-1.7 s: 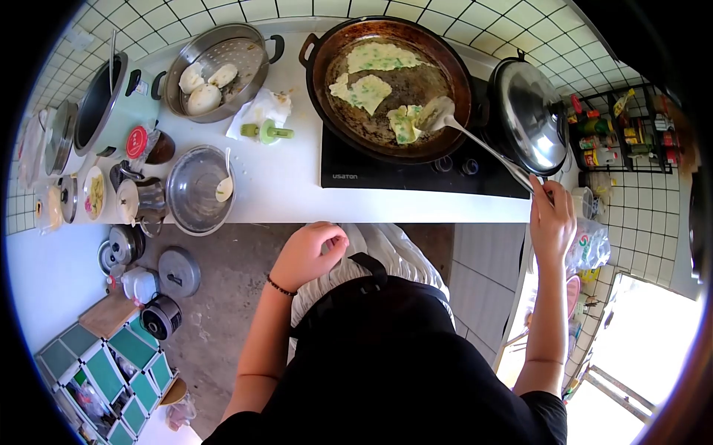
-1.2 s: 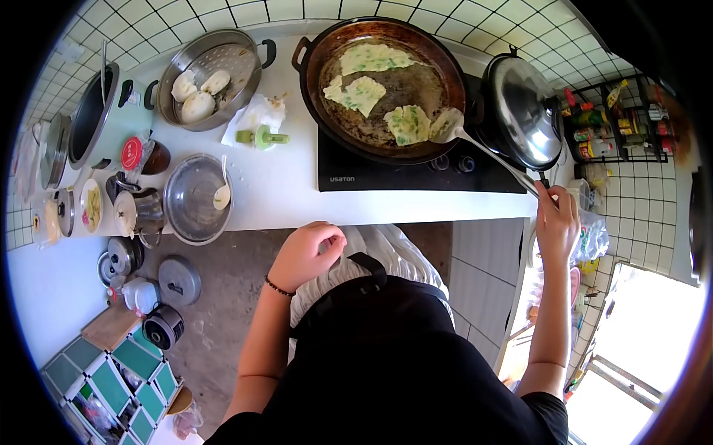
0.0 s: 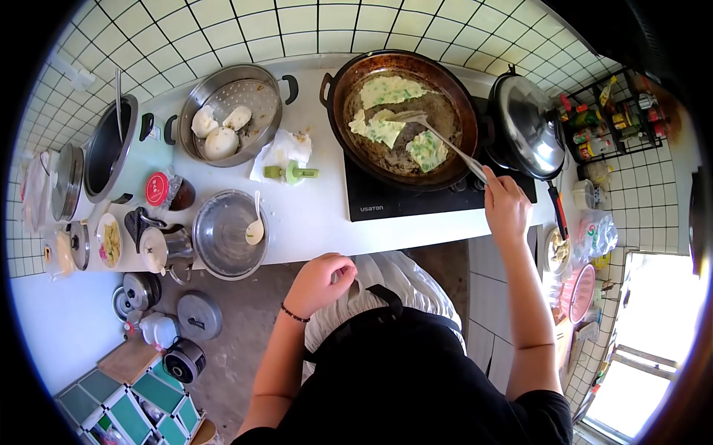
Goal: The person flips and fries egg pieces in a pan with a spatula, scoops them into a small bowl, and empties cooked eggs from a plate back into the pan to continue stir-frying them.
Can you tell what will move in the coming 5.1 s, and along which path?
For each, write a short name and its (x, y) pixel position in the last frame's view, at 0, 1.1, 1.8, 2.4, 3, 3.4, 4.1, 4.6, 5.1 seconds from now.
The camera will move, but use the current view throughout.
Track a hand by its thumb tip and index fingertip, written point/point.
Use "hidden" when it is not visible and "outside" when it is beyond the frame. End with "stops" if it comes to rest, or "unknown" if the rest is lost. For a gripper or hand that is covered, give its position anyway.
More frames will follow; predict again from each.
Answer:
metal spatula: (440, 137) (462, 114) (448, 115) (424, 105) (415, 108) (423, 102) (452, 110) (454, 114) (461, 110)
long scallion egg piece: (391, 90) (391, 90) (384, 82) (376, 74) (374, 78) (378, 71) (404, 69) (386, 83) (386, 89)
left hand: (351, 272)/(350, 273) (369, 263)/(368, 265) (366, 266)/(366, 269) (357, 257)/(358, 259) (353, 246)/(355, 251) (358, 244)/(360, 247) (361, 252)/(361, 254) (360, 259)/(360, 261) (355, 263)/(357, 264)
right hand: (491, 185)/(488, 168) (500, 144)/(492, 152) (484, 126)/(491, 132) (454, 123)/(462, 128) (449, 131)/(453, 137) (458, 130)/(447, 136) (492, 154)/(478, 152) (486, 160)/(484, 132) (491, 159)/(492, 136)

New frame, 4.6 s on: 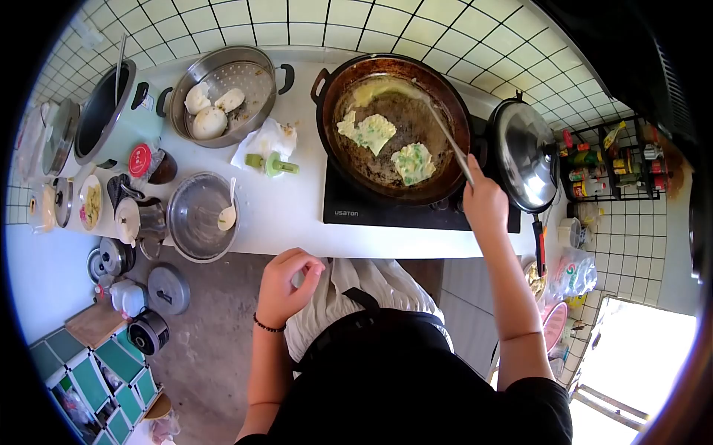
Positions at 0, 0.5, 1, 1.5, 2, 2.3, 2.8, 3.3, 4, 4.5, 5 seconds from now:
metal spatula: (446, 131) (454, 129) (458, 158) (461, 187) (420, 189) (411, 183) (405, 189) (382, 187) (414, 187) (417, 180) (419, 186)
left hand: (317, 268)/(317, 270) (312, 271)/(313, 272) (398, 337)/(404, 344) (496, 364)/(503, 357) (415, 256)/(420, 261) (394, 226)/(396, 233) (385, 238)/(385, 243) (363, 243)/(366, 244) (391, 236)/(391, 240) (393, 234)/(392, 235) (393, 234)/(393, 235)
right hand: (470, 185)/(474, 155) (476, 184)/(482, 161) (468, 221)/(465, 222) (474, 244)/(461, 237) (418, 278)/(402, 272) (479, 308)/(475, 295) outside outside outside unknown

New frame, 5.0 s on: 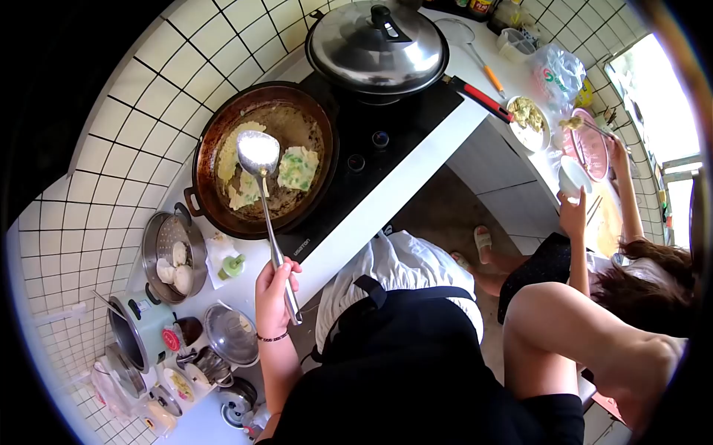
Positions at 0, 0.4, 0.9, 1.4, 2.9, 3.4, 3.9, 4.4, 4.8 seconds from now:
metal spatula: (267, 214) (269, 213) (273, 211) (264, 213) (291, 210) (248, 169) (250, 166) (242, 174) (246, 173)
left hand: (284, 265)/(289, 263) (288, 263)/(291, 261) (288, 259)/(292, 257) (286, 267)/(293, 265) (344, 246)/(357, 230) (287, 307)/(302, 297) (289, 328)/(297, 316) (287, 335)/(296, 323) (287, 336)/(295, 324)

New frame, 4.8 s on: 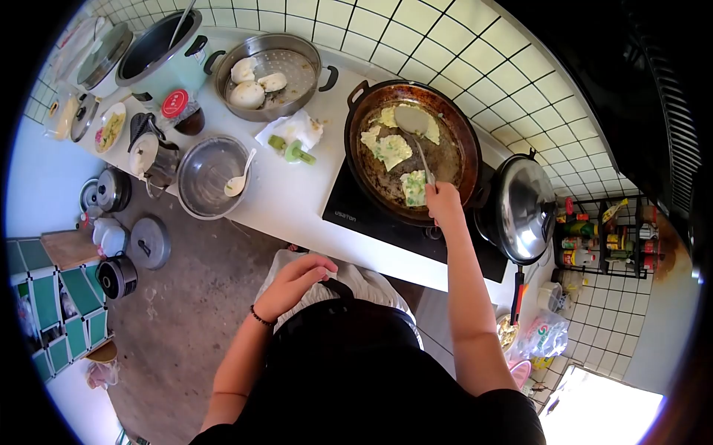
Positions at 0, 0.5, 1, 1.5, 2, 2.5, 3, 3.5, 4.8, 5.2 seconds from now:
metal spatula: (422, 155) (432, 148) (436, 151) (486, 192) (484, 201) (428, 175) (455, 183) (480, 186) (464, 206) (457, 207)
squarish scallion egg piece: (414, 188) (414, 188) (414, 188) (414, 188) (414, 188) (367, 161) (397, 152) (439, 162) (428, 163) (428, 163)
left hand: (323, 271)/(335, 271) (304, 261)/(319, 262) (314, 265)/(327, 264) (321, 261)/(334, 261) (336, 264)/(348, 264) (334, 271)/(347, 269) (337, 269)/(349, 271) (341, 266)/(351, 268) stops
right hand: (428, 185)/(429, 196) (441, 175)/(438, 189) (448, 182)/(453, 183) (513, 231)/(515, 219) (530, 221)/(525, 211) (477, 195)/(471, 188) (499, 222)/(496, 212) (519, 251)/(519, 234) (471, 253)/(477, 237) (459, 252)/(464, 235)

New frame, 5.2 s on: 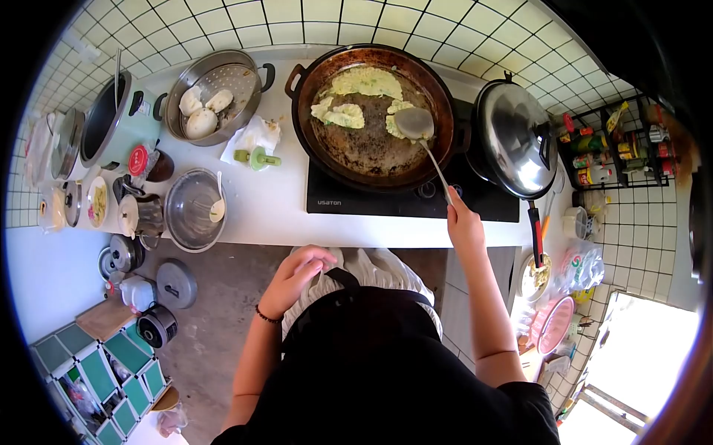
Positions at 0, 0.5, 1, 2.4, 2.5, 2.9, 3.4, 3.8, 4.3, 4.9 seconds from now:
metal spatula: (433, 159) (447, 142) (423, 151) (423, 168) (422, 169) (420, 167) (421, 167) (421, 167) (421, 166) (429, 141)
right hand: (451, 207)/(452, 188) (473, 192)/(473, 175) (444, 194)/(443, 177) (446, 221)/(447, 204) (446, 221)/(447, 204) (446, 218)/(446, 199) (446, 222)/(447, 204) (446, 222)/(447, 204) (448, 222)/(450, 205) (458, 200)/(459, 186)

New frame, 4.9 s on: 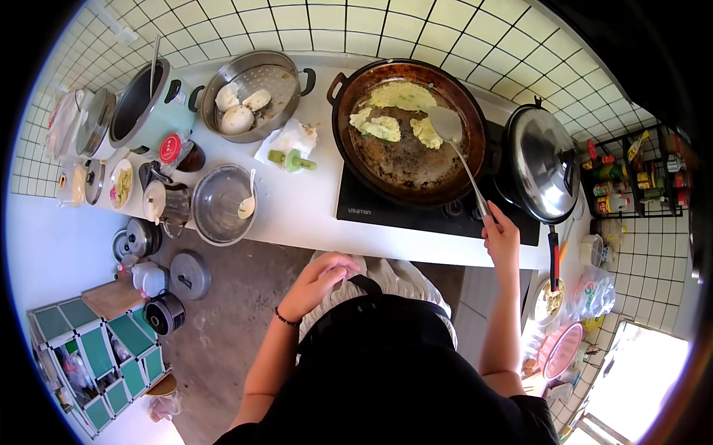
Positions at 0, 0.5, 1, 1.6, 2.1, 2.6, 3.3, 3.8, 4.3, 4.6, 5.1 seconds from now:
metal spatula: (463, 160) (475, 189) (465, 170) (487, 193) (497, 176) (500, 172) (432, 177) (401, 156) (403, 160) (437, 115) (424, 130)
squarish scallion egg piece: (427, 132) (429, 150) (432, 153) (432, 147) stops
left hand: (343, 272)/(356, 270) (342, 273)/(354, 271) (347, 271)/(361, 271) (349, 273)/(364, 272) (352, 277)/(365, 273) (349, 276)/(363, 275) (338, 274)/(350, 271) (334, 272)/(344, 272) (328, 273)/(338, 272) (329, 273)/(337, 271) (323, 278)/(335, 275)
right hand: (486, 219)/(488, 206) (502, 240)/(505, 226) (484, 209)/(486, 193) (511, 242)/(512, 226) (522, 228)/(523, 210) (525, 224)/(526, 208) (466, 224)/(464, 206) (441, 202)/(437, 187) (443, 204)/(438, 184) (483, 178)/(479, 160) (443, 161)/(443, 149)

